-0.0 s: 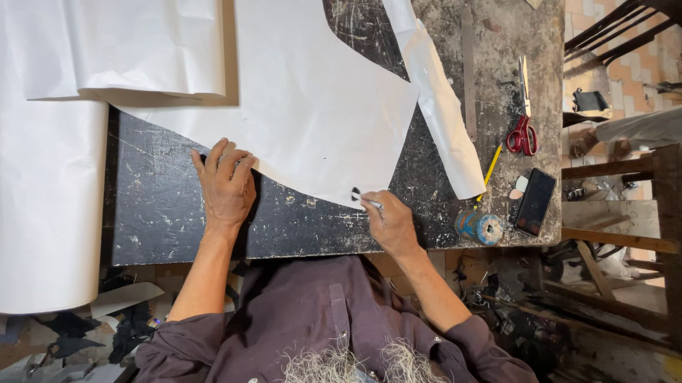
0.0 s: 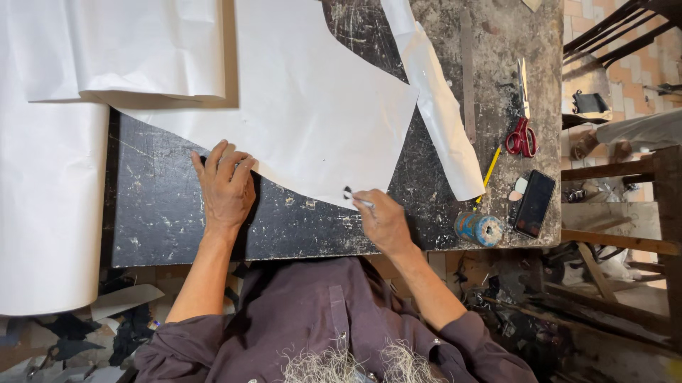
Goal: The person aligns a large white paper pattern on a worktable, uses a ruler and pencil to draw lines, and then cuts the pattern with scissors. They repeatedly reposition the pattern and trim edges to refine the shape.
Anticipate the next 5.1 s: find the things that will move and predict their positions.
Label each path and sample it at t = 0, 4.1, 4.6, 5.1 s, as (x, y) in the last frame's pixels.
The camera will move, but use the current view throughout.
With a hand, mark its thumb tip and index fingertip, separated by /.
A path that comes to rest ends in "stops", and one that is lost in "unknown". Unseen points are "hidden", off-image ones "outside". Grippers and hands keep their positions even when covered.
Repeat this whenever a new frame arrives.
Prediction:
large white paper pattern: (304, 103) (327, 109) (276, 81) (330, 103)
right hand: (356, 206)/(357, 199) (363, 207)/(362, 190) (378, 201)/(377, 171) (402, 188)/(393, 191)

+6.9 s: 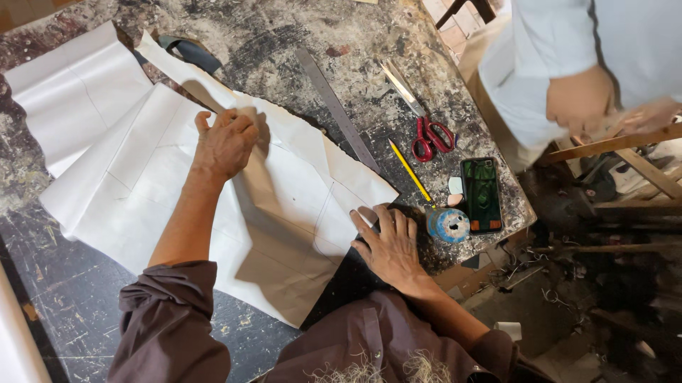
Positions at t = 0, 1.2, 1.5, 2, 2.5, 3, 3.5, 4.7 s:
large white paper pattern: (202, 207) (197, 198) (191, 192) stops
left hand: (253, 132)/(258, 133) (242, 129)/(247, 116) (342, 248)/(346, 204) (313, 188)/(305, 144) (318, 190)/(311, 150) (302, 176)/(294, 131) (326, 177)/(299, 137) (373, 235)/(364, 195)
right hand: (355, 243)/(354, 213) (344, 247)/(348, 211) (343, 247)/(349, 210) (344, 246)/(349, 210) (343, 236)/(344, 204) (292, 209)/(296, 160) (343, 239)/(356, 196) (370, 234)/(378, 206)

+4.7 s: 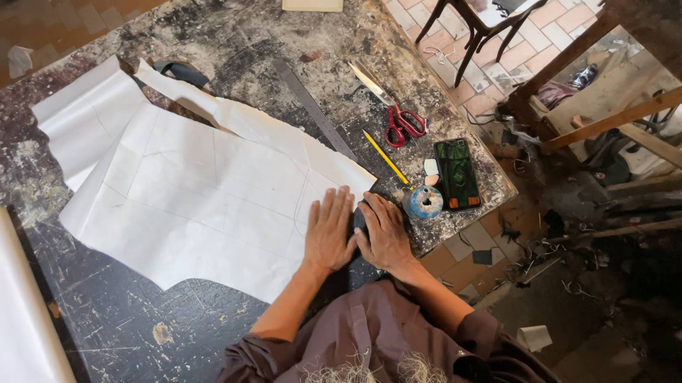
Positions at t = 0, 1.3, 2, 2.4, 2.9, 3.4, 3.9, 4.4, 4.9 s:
large white paper pattern: (192, 202) (209, 199) (202, 270) (177, 277) (194, 273) stops
long torn paper strip: (261, 128) (281, 128) (226, 173) (218, 176) (221, 177) (220, 175) (218, 172) (215, 176) (222, 175)
left hand: (361, 230)/(349, 192) (248, 161)/(240, 118) (176, 222)/(158, 207) (295, 206)/(298, 156) (296, 205)/(299, 171) (311, 204)/(315, 179) (302, 197)/(308, 181) (296, 200)/(304, 192) (300, 214)/(303, 172)
right hand: (358, 229)/(363, 201) (346, 193)/(354, 177) (313, 173)/(334, 132) (314, 190)/(322, 146) (318, 203)/(320, 176) (321, 201)/(327, 176) (324, 206)/(327, 189) (324, 211)/(323, 197) (324, 217)/(339, 173)

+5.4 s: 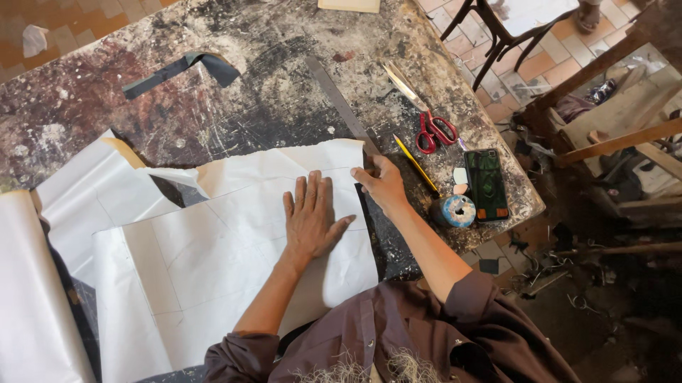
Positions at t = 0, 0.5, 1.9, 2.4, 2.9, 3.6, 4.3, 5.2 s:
large white paper pattern: (218, 266) (202, 281) (185, 241) stops
long torn paper strip: (256, 168) (254, 174) (245, 156) (251, 162) (251, 162) (251, 162) (281, 199) (293, 196)
short white paper strip: hidden hidden hidden hidden hidden hidden (182, 122) (261, 166)
red-handled scissors: (425, 113) (425, 113) (425, 113) (425, 113) (425, 113) (417, 113) (405, 110) (295, 105)
left hand: (354, 217)/(324, 175) (328, 212)/(325, 201) (342, 218)/(315, 191) (334, 221)/(334, 202) (345, 227)/(324, 198) (301, 233)/(285, 207) (238, 143)/(247, 140) unknown
right hand: (348, 166)/(361, 155) (333, 182)/(333, 177) (335, 207)/(330, 194) (340, 210)/(333, 207) (343, 212)/(339, 208) (426, 145)/(443, 129) (417, 135)/(425, 129) (316, 130)/(324, 106)

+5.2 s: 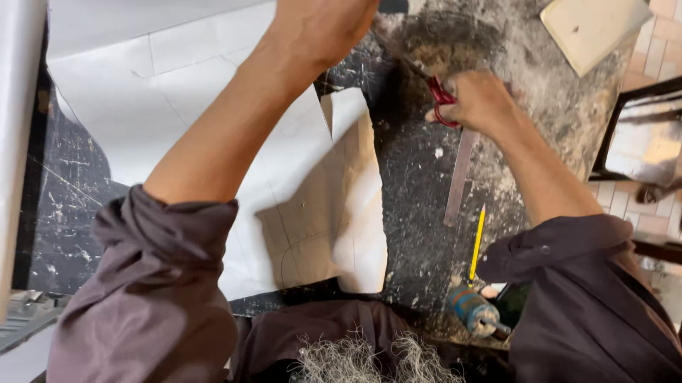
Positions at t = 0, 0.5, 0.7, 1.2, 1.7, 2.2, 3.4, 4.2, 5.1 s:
large white paper pattern: (202, 144) (202, 144) (202, 144) (202, 144) (202, 144) (202, 144) (202, 144) (202, 144) (230, 146)
long torn paper strip: (360, 191) (360, 191) (360, 191) (360, 191) (360, 191) (360, 191) (360, 191) (360, 191) (365, 171)
short white paper strip: (367, 131) (402, 221) (382, 266) (351, 294) stops
red-handled scissors: (429, 80) (460, 109) stops
white-handled glue brush: (494, 331) (494, 331) (494, 331) (494, 331) (528, 342) (513, 373) (334, 317) (513, 335) (494, 317)
right hand: (426, 122)/(453, 104) (419, 203)/(426, 191) (418, 257)/(426, 248) (406, 290)/(427, 284) (543, 327)/(528, 324) (522, 365)/(512, 360) (327, 319)/(336, 316) (524, 340)/(519, 332) (357, 226)/(381, 216)

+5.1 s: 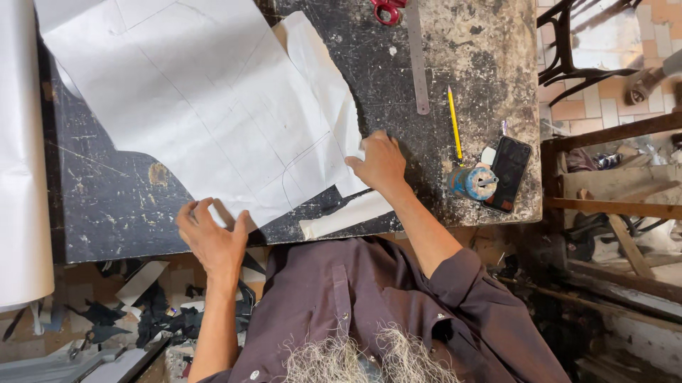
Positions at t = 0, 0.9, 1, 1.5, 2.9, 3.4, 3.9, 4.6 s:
large white paper pattern: (208, 106) (259, 113) (260, 114) (268, 115) (256, 116) stops
long torn paper strip: (330, 96) (388, 118) stops
left hand: (248, 214)/(209, 197) (306, 214)/(319, 196) (305, 213)/(318, 195) (305, 210)/(318, 188) (364, 232)/(365, 188) (353, 247)/(355, 201) (347, 233)/(352, 196) (371, 237)/(380, 197)
right hand: (343, 158)/(362, 146) (403, 179)/(420, 172) (401, 180)/(419, 172) (405, 182)/(422, 168) (366, 238)/(376, 199) (369, 236)/(380, 199) (352, 243)/(361, 206) (370, 226)/(386, 189)

